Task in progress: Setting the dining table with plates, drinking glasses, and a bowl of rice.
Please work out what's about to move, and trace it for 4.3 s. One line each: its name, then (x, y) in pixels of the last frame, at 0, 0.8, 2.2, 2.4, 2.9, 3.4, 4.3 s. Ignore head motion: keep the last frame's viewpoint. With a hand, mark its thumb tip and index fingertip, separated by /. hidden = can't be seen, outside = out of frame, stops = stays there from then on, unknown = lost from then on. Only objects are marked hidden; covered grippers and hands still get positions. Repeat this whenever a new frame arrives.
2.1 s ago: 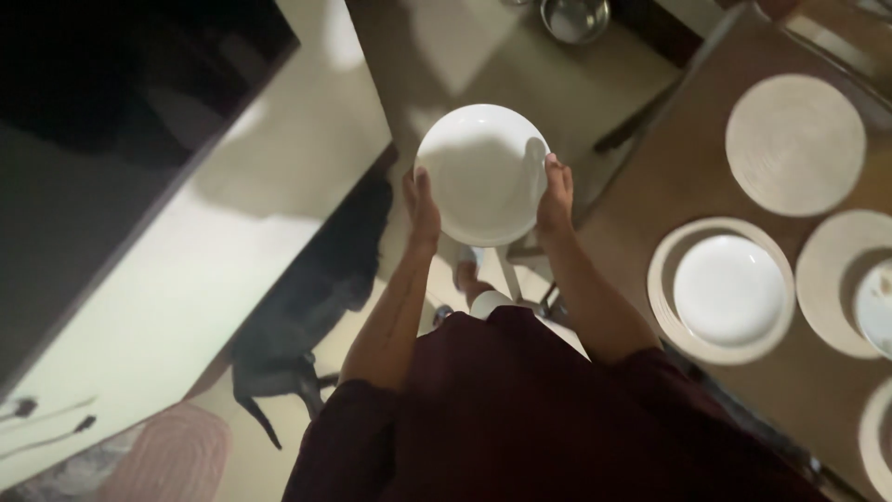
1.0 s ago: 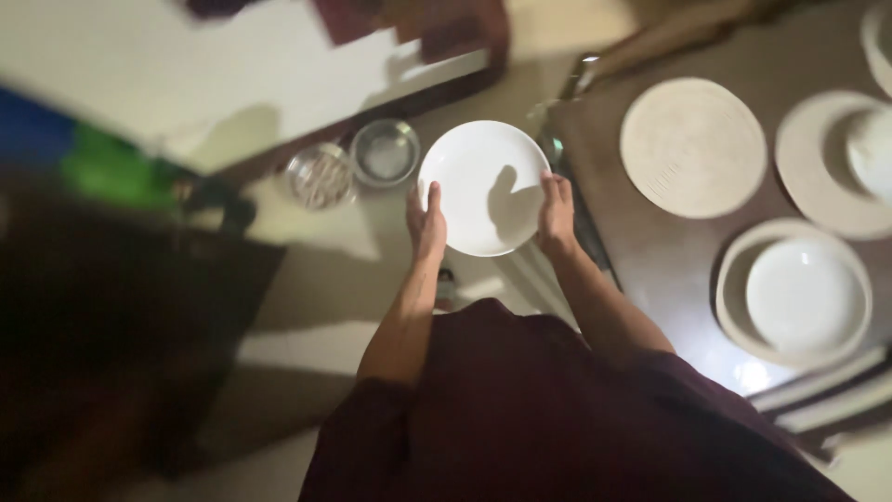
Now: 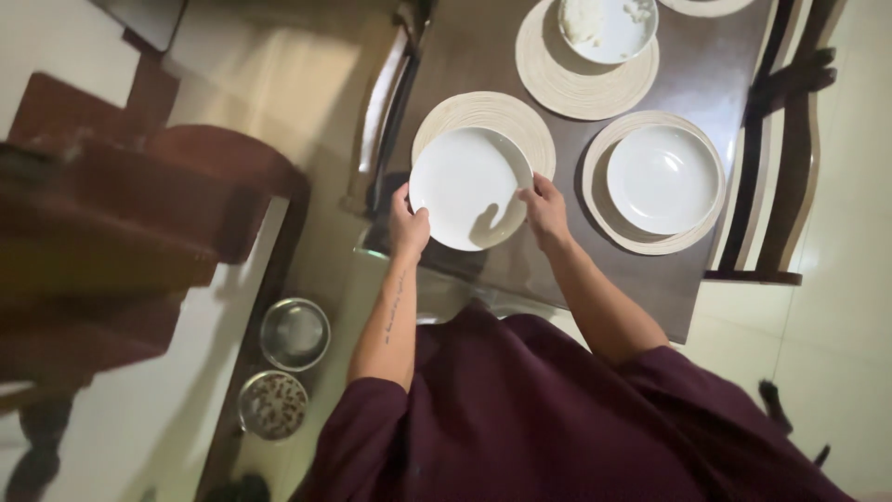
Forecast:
white plate: (471, 188) (482, 161) (465, 130) (465, 130) (465, 130) hidden hidden
left hand: (422, 208)/(411, 183) (432, 157)/(431, 130) (653, 278)/(665, 258) (728, 349)/(743, 325) (854, 367)/(856, 333) outside outside
right hand: (520, 191)/(521, 171) (519, 159)/(528, 150) (708, 375)/(727, 387) (754, 430)/(767, 442) outside outside outside

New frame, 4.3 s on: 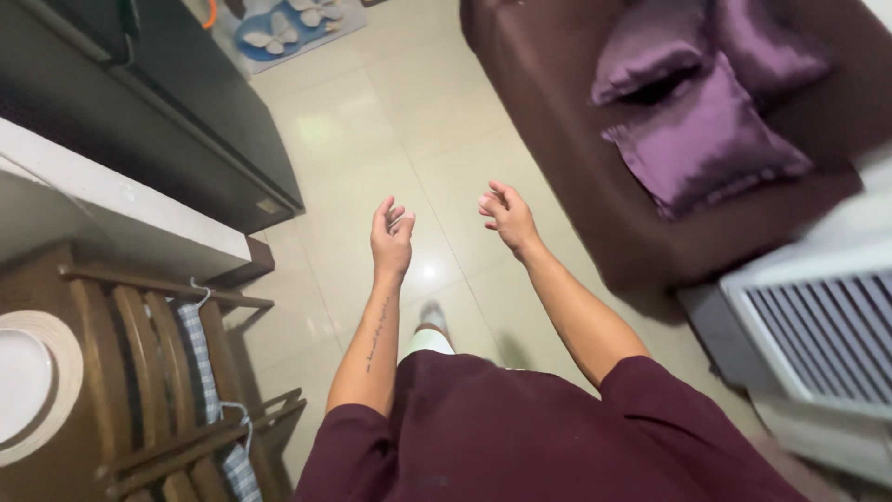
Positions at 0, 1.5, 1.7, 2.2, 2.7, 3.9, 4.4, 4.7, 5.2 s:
left hand: (410, 215)/(391, 198) outside outside outside outside outside outside outside outside
right hand: (483, 198)/(490, 182) outside outside outside outside outside outside outside outside

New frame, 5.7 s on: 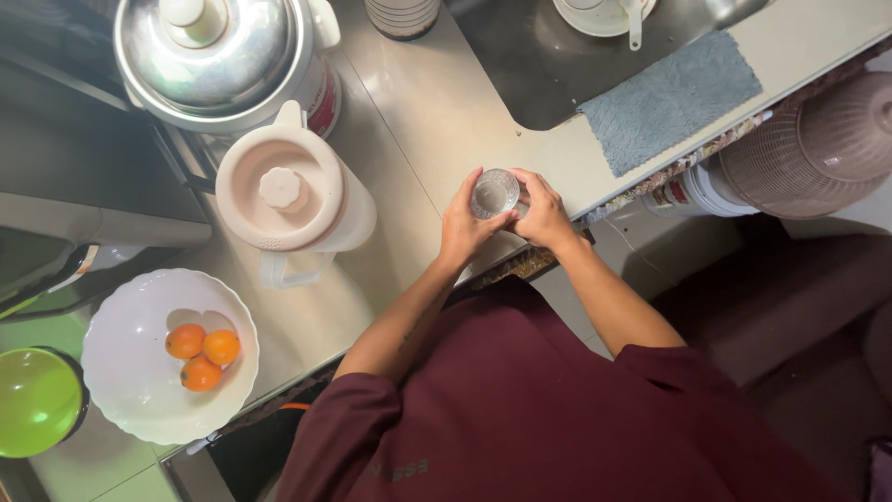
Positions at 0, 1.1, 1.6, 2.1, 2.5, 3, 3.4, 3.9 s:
textured clear drinking glass: hidden outside outside outside (470, 116) (467, 152) (470, 156) (464, 166)
left hand: (515, 213)/(478, 167) outside outside (334, 55)/outside (506, 150)/(441, 68) (484, 174)/(449, 111) (484, 178)/(452, 120) (473, 142)/(443, 73)
right hand: (501, 214)/(509, 168) outside outside outside (512, 129)/(491, 75) (489, 160)/(474, 133) (489, 165)/(473, 141) (471, 96)/(452, 49)

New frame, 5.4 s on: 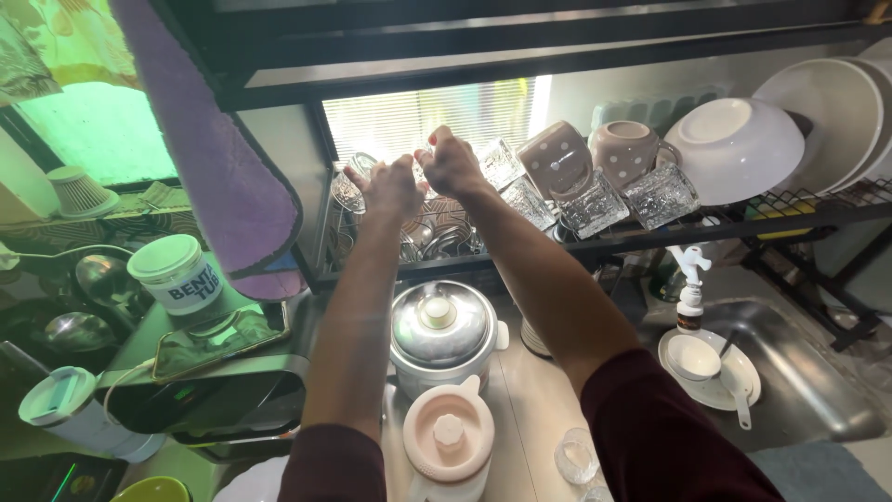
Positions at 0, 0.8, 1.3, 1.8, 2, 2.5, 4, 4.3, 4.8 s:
textured clear drinking glass: (422, 173) (422, 146) (533, 251) (571, 423) (553, 454) (522, 468) (525, 474) stops
left hand: (426, 186)/(412, 163) (412, 170)/(401, 135) (500, 282)/(479, 223) (604, 458)/(554, 393) (575, 479)/(531, 422) (542, 480)/(500, 442) (365, 242)/(349, 205) (368, 240)/(327, 187) (370, 235)/(314, 181)
right hand: (416, 151)/(432, 140) (426, 179)/(419, 116) (516, 304)/(550, 226) (579, 466)/(580, 397) (558, 487)/(547, 418) (539, 491)/(515, 435) (379, 229)/(382, 193) (342, 186)/(372, 151) (335, 175)/(371, 153)

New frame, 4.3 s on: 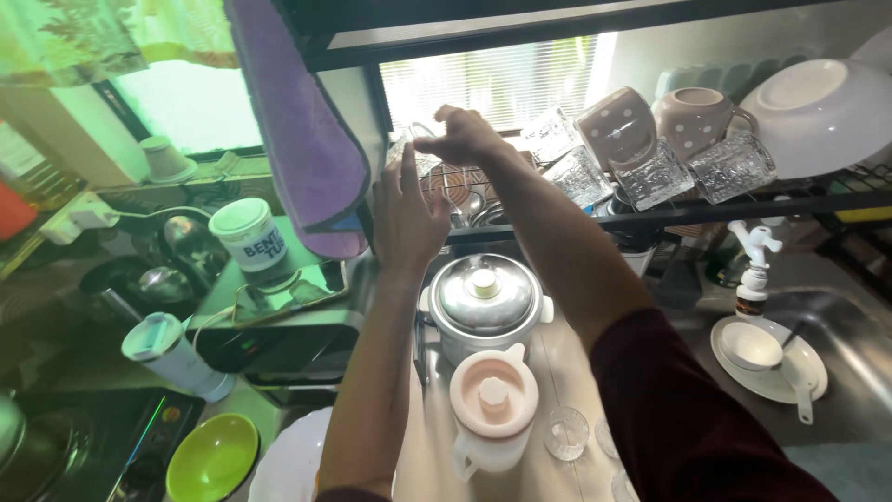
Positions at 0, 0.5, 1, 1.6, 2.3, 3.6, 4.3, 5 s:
textured clear drinking glass: (623, 488) (623, 488) (623, 488) (623, 488) (623, 488) (652, 484) outside hidden
textured clear drinking glass: (414, 149) (414, 149) (462, 140) (581, 375) outside (589, 498) outside hidden
left hand: (439, 194)/(406, 142) (441, 189)/(397, 135) (466, 191)/(415, 138) (595, 433)/(551, 335) outside/(585, 469) outside/(575, 467) outside unknown
right hand: (414, 145)/(440, 114) (405, 137)/(435, 118) (454, 148)/(484, 98) (639, 396)/(598, 336) outside/(619, 492) outside/(671, 453) outside unknown

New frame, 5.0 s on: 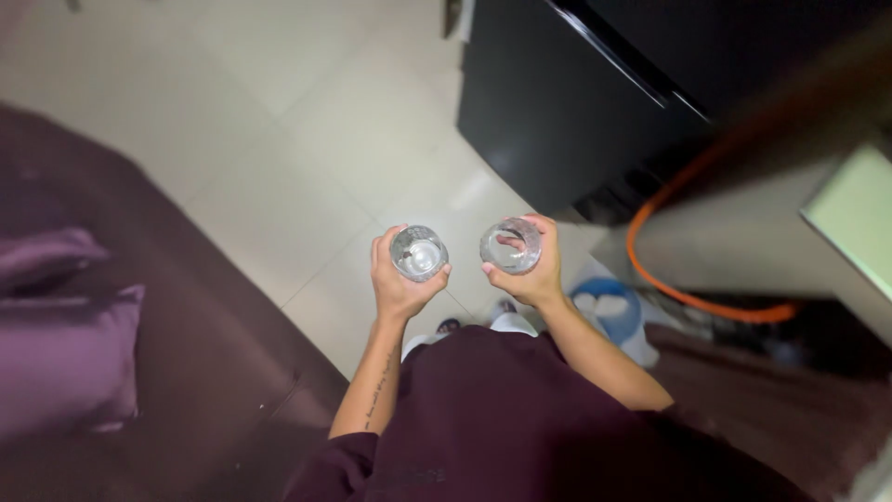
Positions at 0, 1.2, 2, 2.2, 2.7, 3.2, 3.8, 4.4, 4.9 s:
textured clear drinking glass: (511, 245) outside outside outside outside outside outside outside outside
textured clear drinking glass: (417, 252) outside outside outside outside outside outside outside outside
left hand: (445, 265)/(402, 226) outside outside outside outside outside outside outside outside
right hand: (488, 265)/(523, 217) outside outside outside outside outside outside outside outside

